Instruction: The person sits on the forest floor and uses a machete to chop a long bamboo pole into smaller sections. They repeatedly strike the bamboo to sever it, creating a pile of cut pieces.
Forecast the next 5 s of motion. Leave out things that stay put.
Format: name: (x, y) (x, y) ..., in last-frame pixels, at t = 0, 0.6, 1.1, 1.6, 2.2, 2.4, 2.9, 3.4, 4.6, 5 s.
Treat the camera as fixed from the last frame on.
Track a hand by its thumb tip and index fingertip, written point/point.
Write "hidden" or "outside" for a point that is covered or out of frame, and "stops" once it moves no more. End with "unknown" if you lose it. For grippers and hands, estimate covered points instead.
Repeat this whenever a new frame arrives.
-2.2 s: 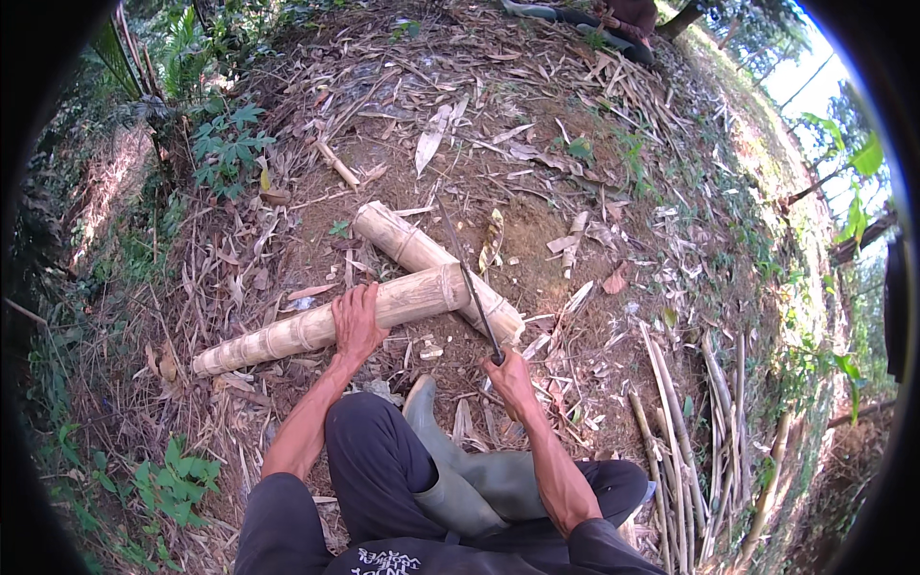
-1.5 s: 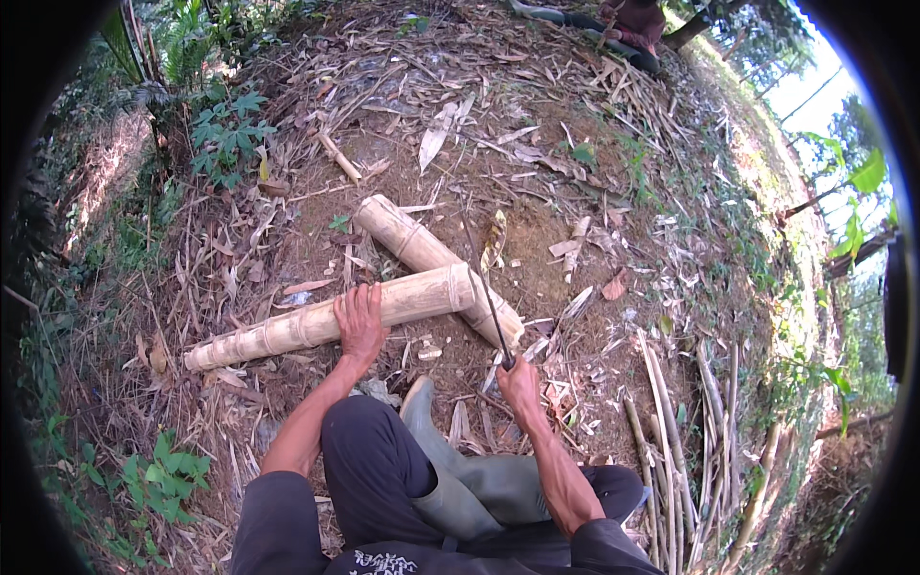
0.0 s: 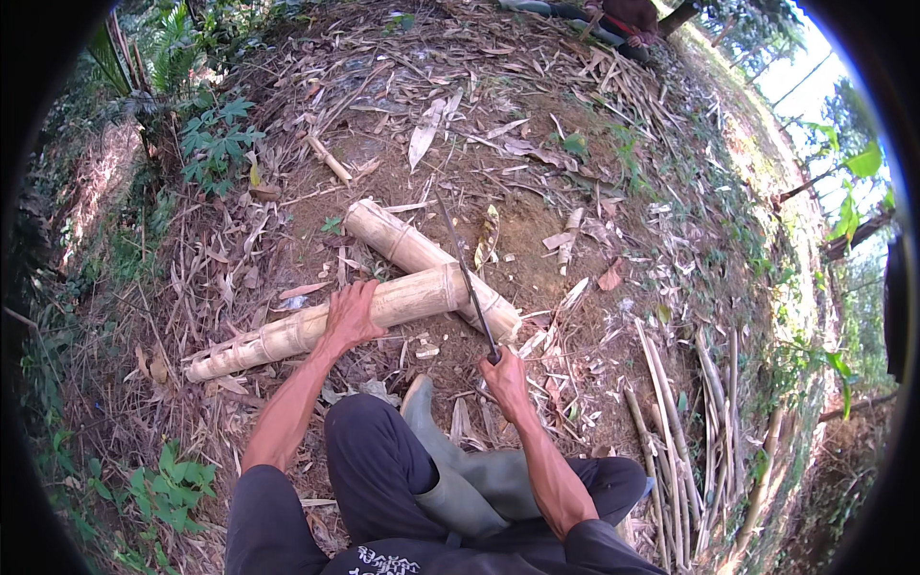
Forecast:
machete with wooden handle: (470, 287) (478, 302) (481, 302) (484, 296) (469, 284) (463, 287) (496, 308) (578, 221) (483, 284) (583, 218)
right hand: (483, 355)/(492, 360) (485, 353)/(494, 352) (487, 352)/(496, 345) (488, 355)/(495, 353) (482, 356)/(489, 357) (475, 355)/(484, 354) (500, 358)/(509, 359) (475, 313)/(487, 312) (489, 354)/(496, 352) (469, 328)/(477, 327)

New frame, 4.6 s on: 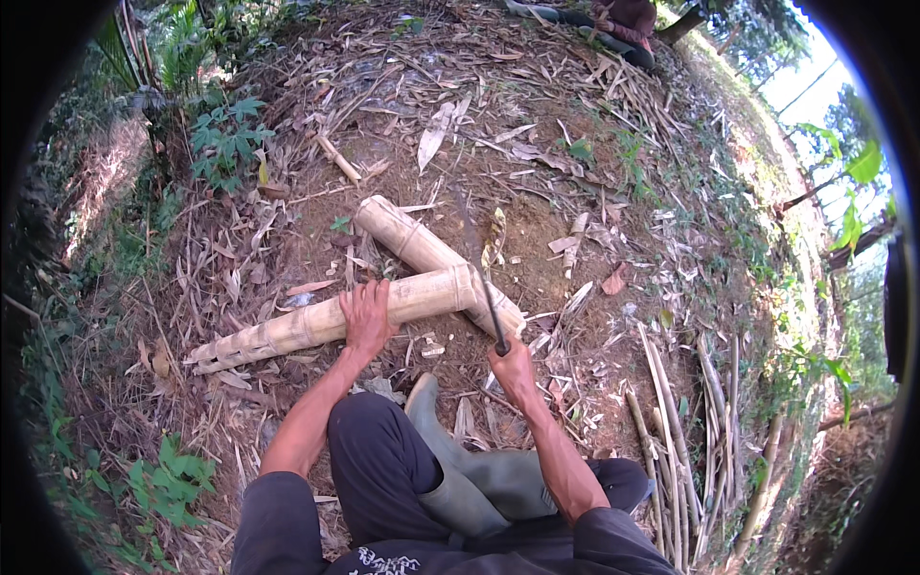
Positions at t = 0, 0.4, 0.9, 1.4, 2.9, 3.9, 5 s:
machete with wooden handle: (486, 285) (577, 219) (471, 294) (474, 310) (475, 320) (593, 243) (477, 307)
long thick bamboo pole: (332, 319) (323, 325) (321, 325) (323, 329) (320, 336) (319, 332) (325, 326)
right hand: (492, 350)/(498, 348) (474, 322)/(481, 321) (480, 371)/(486, 373) (479, 359)/(487, 353) (486, 369)/(493, 367) (476, 328)/(484, 324) (485, 363)/(493, 356)

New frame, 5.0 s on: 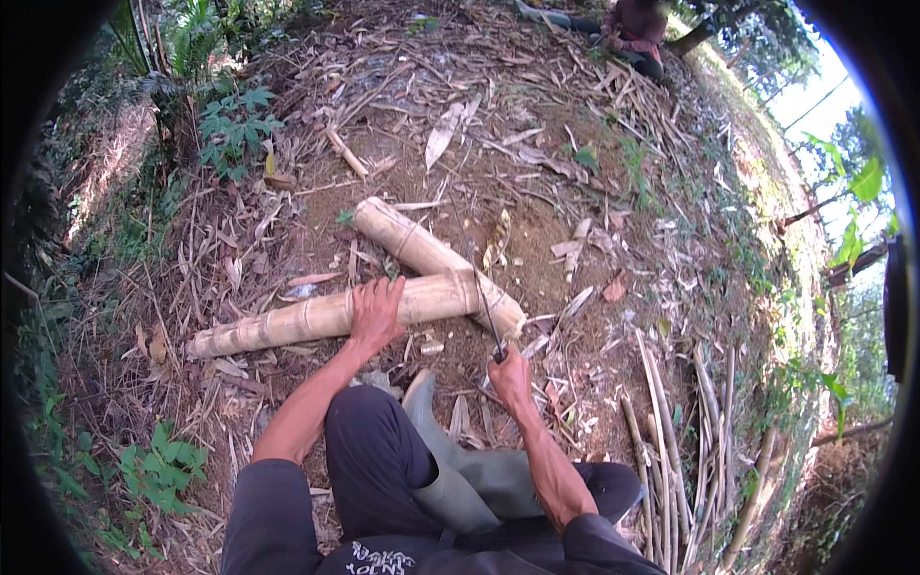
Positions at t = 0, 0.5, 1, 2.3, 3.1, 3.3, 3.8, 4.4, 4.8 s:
machete with wooden handle: (487, 306) (485, 329) (490, 306) (460, 305) (463, 300) (466, 288) (551, 212) (613, 235) (497, 260)
long thick bamboo pole: (335, 315) (333, 333) (332, 323) (319, 328) (317, 322) (323, 310) (336, 309) (352, 308) (356, 315)
left hand: (398, 318)/(399, 268) (397, 333)/(397, 286) (395, 334)/(395, 287) (389, 342)/(386, 298) (389, 333)/(384, 284) (394, 321)/(389, 276) (404, 321)/(400, 276) (419, 322)/(415, 273) (422, 326)/(419, 278)
right hand: (491, 361)/(499, 355) (491, 379)/(499, 374) (487, 357)/(493, 355) (472, 368)/(478, 364) (469, 372)/(474, 370) (468, 360)/(473, 358) (482, 311)/(489, 307) (510, 311)/(514, 312) (505, 338)/(509, 332)

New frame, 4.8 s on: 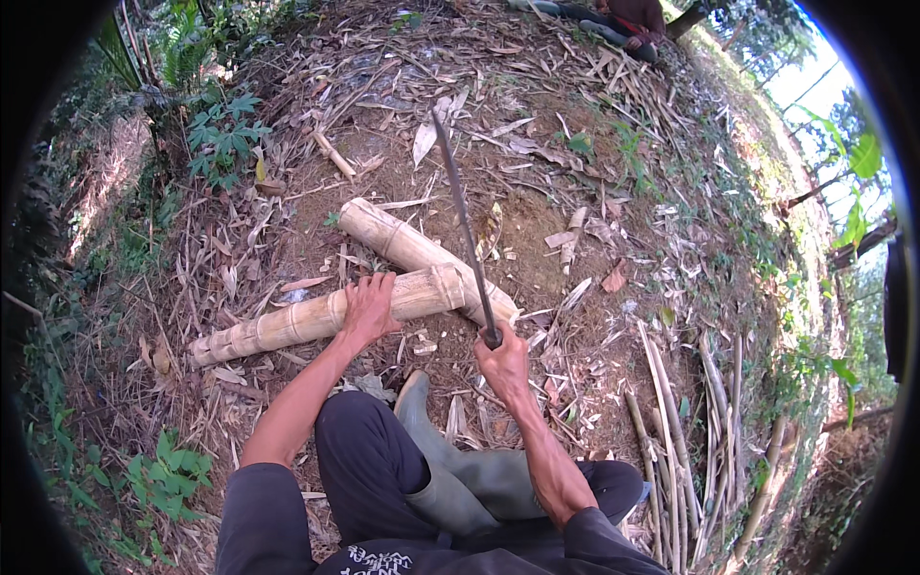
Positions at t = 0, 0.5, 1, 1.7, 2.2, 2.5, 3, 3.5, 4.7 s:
machete with wooden handle: (471, 252) (467, 256) (458, 265) (571, 220) (508, 226) (472, 303) (480, 281) (466, 224) (498, 233)
right hand: (481, 339)/(487, 331) (481, 347)/(485, 339) (476, 351)/(480, 341) (474, 327)/(477, 328) (476, 324)/(479, 323) (483, 361)/(489, 354) (489, 357)/(492, 356) (465, 319)/(476, 312) (487, 325)/(495, 317)

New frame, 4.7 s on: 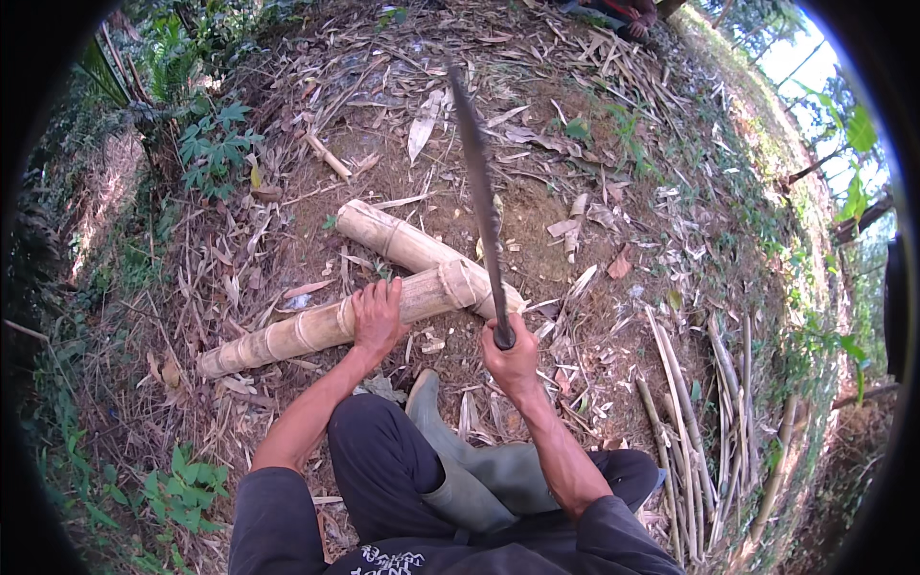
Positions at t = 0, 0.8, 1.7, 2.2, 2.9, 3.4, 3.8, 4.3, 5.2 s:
machete with wooden handle: (489, 237) (468, 273) (497, 312) (505, 311) (527, 209) (521, 259) (523, 229) (515, 260) (527, 255)
long thick bamboo pole: (336, 322) (333, 328) (339, 337) (361, 336) (382, 316) (380, 318) (380, 316) (380, 313) (399, 306)
left hand: (406, 325)/(397, 278) (405, 331)/(394, 280) (411, 334)/(401, 285) (429, 328)/(420, 282) (441, 319)/(433, 273) (442, 319)/(433, 271) (441, 321)/(432, 272) (441, 316)/(433, 269) (460, 309)/(449, 264)
right hand: (485, 332)/(492, 323) (490, 349)/(497, 340) (513, 362)/(516, 358) (520, 367)/(522, 361) (533, 322)/(536, 315) (531, 334)/(534, 326) (532, 330)/(535, 322) (529, 333)/(531, 328) (543, 338)/(544, 331)

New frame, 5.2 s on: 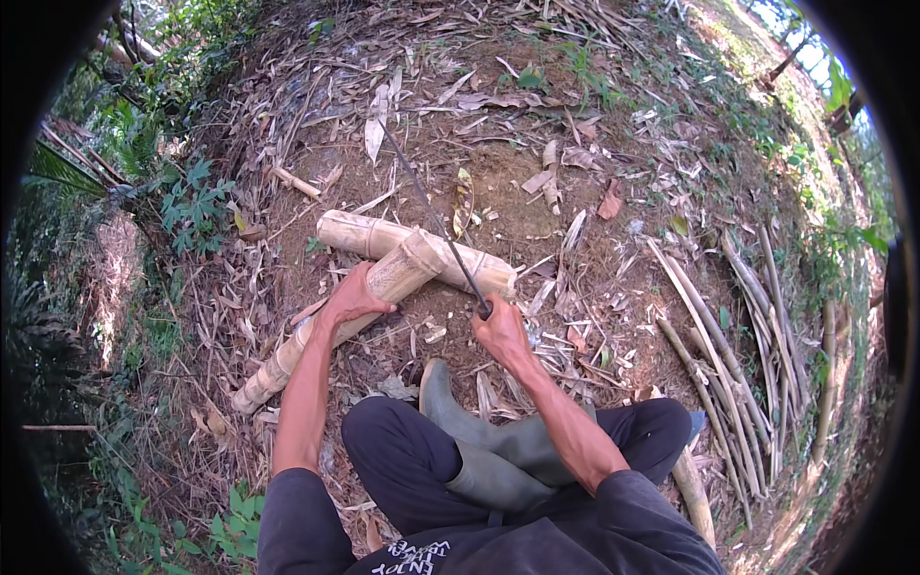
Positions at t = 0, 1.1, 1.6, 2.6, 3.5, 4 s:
machete with wooden handle: (446, 237) (433, 290) (416, 376) (386, 353) (503, 410) (455, 406)
long thick bamboo pole: (336, 322) (305, 339) (268, 379) (283, 354) (349, 369) (357, 377)
left hand: (394, 309)/(378, 267) (364, 318)/(352, 277) (331, 363)/(310, 323) (254, 396)/(237, 362) (320, 447)/(306, 413) (331, 490)/(297, 452)
right hand: (482, 320)/(487, 311) (463, 333)/(471, 330) (421, 430)/(428, 431) (386, 402)/(395, 408) (494, 476)/(501, 480) (538, 420)/(543, 417)

